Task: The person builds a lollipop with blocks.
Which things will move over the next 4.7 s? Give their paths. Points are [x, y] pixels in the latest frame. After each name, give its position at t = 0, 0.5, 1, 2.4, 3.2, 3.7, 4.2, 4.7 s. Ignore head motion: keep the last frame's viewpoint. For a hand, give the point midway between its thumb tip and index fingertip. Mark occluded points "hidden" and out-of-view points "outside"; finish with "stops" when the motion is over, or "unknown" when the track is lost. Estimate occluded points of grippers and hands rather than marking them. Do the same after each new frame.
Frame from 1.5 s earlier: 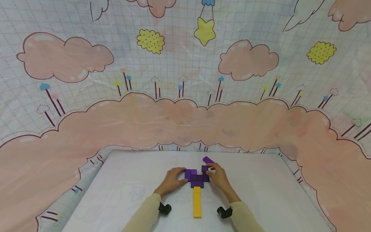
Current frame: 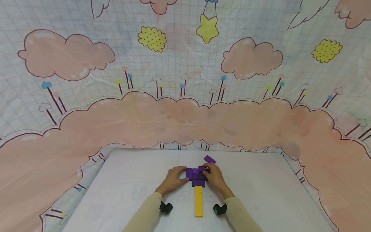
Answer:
right hand: [199, 169] [199, 169] [199, 170] [205, 161] [211, 161] [210, 161] stops

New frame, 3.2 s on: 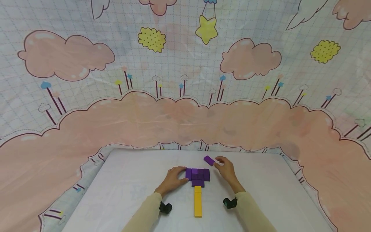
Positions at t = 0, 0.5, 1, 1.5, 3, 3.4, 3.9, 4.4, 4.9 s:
purple rectangular block: [209, 160] [209, 160] [209, 159] [209, 160] [210, 159] [208, 159] [204, 160] [201, 161] [198, 163]
right hand: [211, 161] [210, 161] [209, 161] [208, 163] [209, 161] [208, 160] [204, 161] [201, 162] [198, 163]

